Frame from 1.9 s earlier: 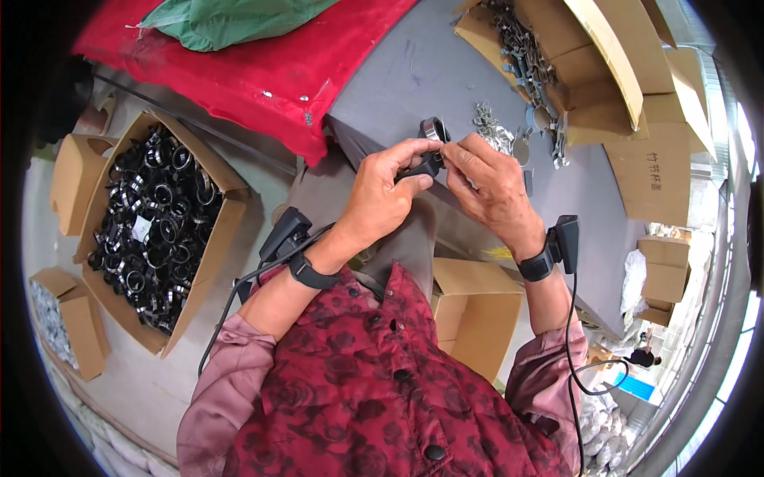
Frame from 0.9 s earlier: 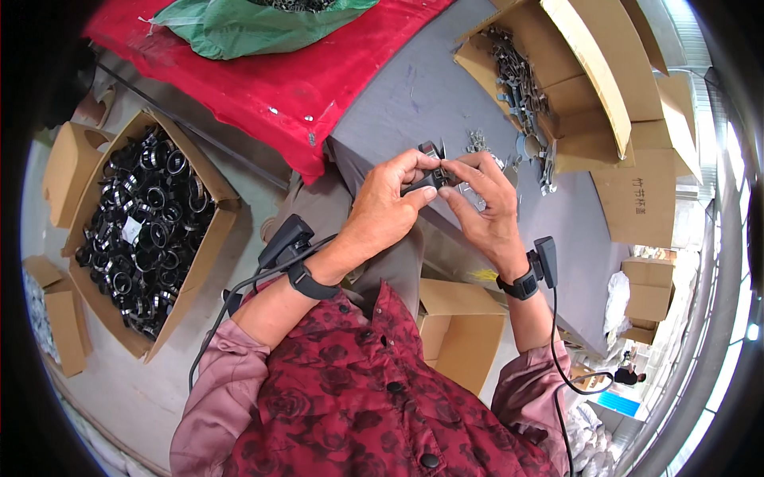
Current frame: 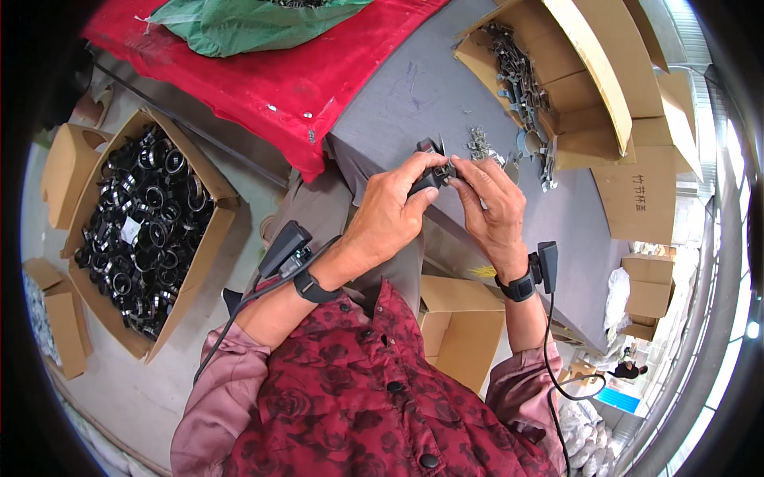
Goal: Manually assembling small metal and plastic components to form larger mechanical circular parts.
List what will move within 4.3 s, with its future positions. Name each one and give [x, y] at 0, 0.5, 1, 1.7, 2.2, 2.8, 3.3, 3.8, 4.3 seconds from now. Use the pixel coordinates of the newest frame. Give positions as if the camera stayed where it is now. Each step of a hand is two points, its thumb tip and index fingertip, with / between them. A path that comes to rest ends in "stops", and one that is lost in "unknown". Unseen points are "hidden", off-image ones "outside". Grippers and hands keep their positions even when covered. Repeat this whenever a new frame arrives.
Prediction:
right hand: [455, 179]/[455, 157] [453, 184]/[458, 166] [444, 182]/[448, 177] [443, 184]/[451, 176] [447, 183]/[447, 165] [449, 185]/[448, 172] [448, 187]/[441, 167] stops

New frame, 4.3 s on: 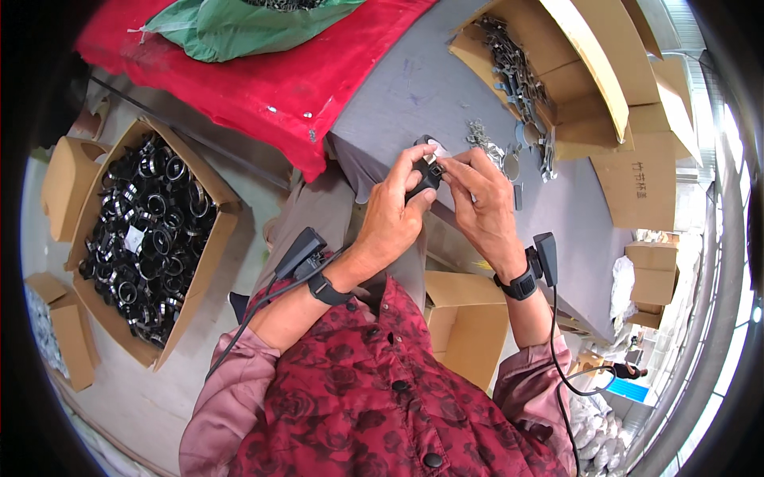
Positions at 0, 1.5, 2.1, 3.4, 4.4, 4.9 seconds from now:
black handled ring with metal lid: [430, 161] [428, 158] [428, 160] [428, 157] [420, 151] [417, 150]
left hand: [429, 187]/[433, 149] [427, 178]/[430, 149] [424, 182]/[431, 151] [421, 172]/[424, 149] [419, 165]/[418, 134] [418, 166]/[418, 136]
right hand: [451, 178]/[442, 162] [442, 174]/[447, 167] [441, 174]/[447, 167] [439, 170]/[447, 165] [429, 159]/[440, 152] [430, 160]/[439, 158]

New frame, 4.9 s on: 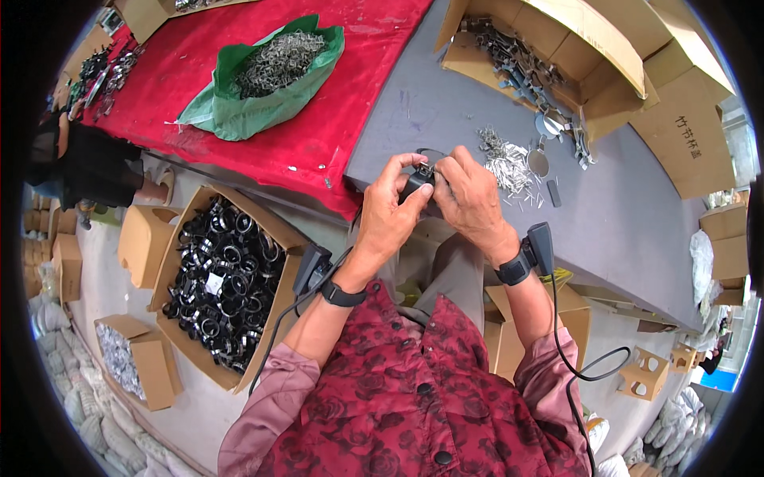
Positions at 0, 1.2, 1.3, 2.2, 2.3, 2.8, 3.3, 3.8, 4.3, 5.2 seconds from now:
right hand: [439, 180]/[445, 176] [438, 173]/[435, 155] [437, 171]/[433, 157] [442, 175]/[434, 166] [442, 175]/[433, 165] [444, 171]/[435, 160] [448, 172]/[445, 163] [444, 175]/[440, 166] [449, 183]/[442, 169] [495, 193]/[493, 178]

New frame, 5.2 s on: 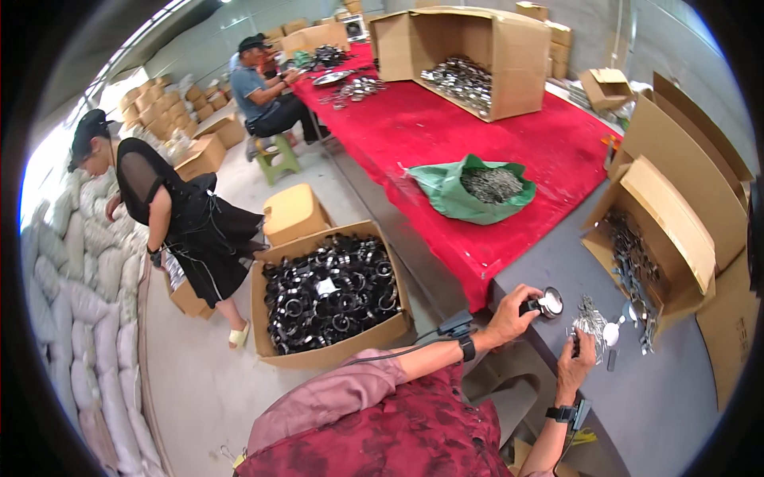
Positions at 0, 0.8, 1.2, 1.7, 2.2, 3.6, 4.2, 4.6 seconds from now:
black handled ring with metal lid: [547, 303] [542, 304] [529, 271] [578, 245] [602, 234] [604, 217] [589, 202] [479, 179]
left hand: [536, 310]/[538, 292] [528, 311]/[531, 295] [513, 280]/[513, 254] [560, 252]/[564, 234] [589, 243]/[587, 224] [587, 224]/[581, 210] [569, 213]/[561, 194] [461, 198]/[452, 183]
right hand: [573, 341]/[577, 329] [569, 342]/[573, 333] [560, 350]/[568, 339] [571, 265]/[546, 258] [588, 249]/[578, 237] [585, 252]/[566, 237] [593, 260]/[561, 259] [518, 211]/[493, 221]

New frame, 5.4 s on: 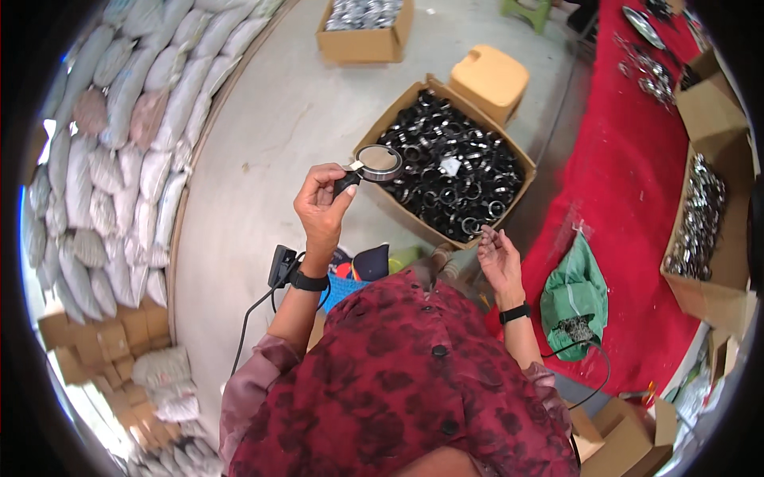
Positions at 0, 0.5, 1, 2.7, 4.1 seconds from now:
black handled ring with metal lid: [375, 165] [304, 178] [282, 145] outside outside
left hand: [352, 190]/[342, 176] [295, 206]/[281, 199] [277, 165]/[265, 159] outside outside
right hand: [503, 230]/[485, 227] [496, 213]/[482, 214] [420, 167]/[408, 173] outside [623, 25]/[613, 20]

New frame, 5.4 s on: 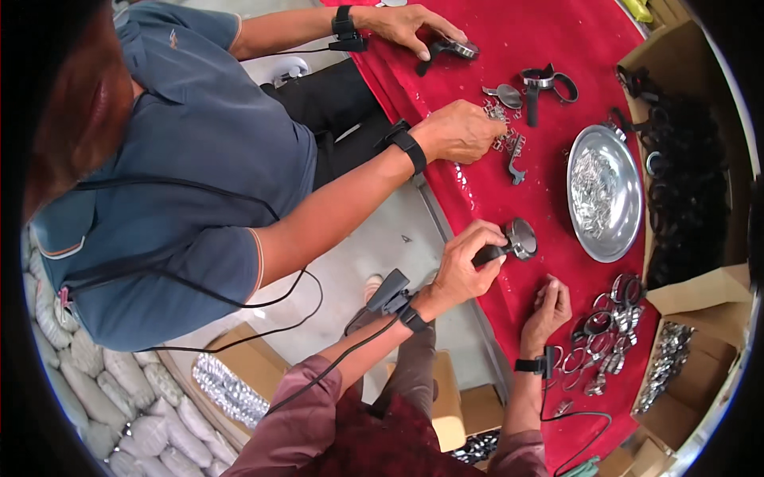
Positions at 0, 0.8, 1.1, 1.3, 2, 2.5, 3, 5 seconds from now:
black handled ring with metal lid: [514, 241] [505, 240] [505, 243] [507, 238] [523, 252] [516, 251] [508, 263] [473, 286]
small wire spring: hidden [553, 255] [551, 231] [551, 231] [551, 231] [551, 231] hidden [524, 152]
left hand: [500, 256]/[499, 242] [483, 256]/[484, 244] [478, 261]/[481, 248] [482, 255]/[485, 241] [520, 262]/[526, 238] [511, 256]/[521, 235] [504, 268]/[505, 246] [462, 296]/[451, 271]
right hand: [554, 280]/[545, 277] [581, 251]/[552, 226] [587, 235]/[556, 203] [569, 247]/[557, 225] [530, 264]/[537, 242] [524, 260]/[532, 248] [530, 233]/[537, 224] [523, 146]/[518, 145]

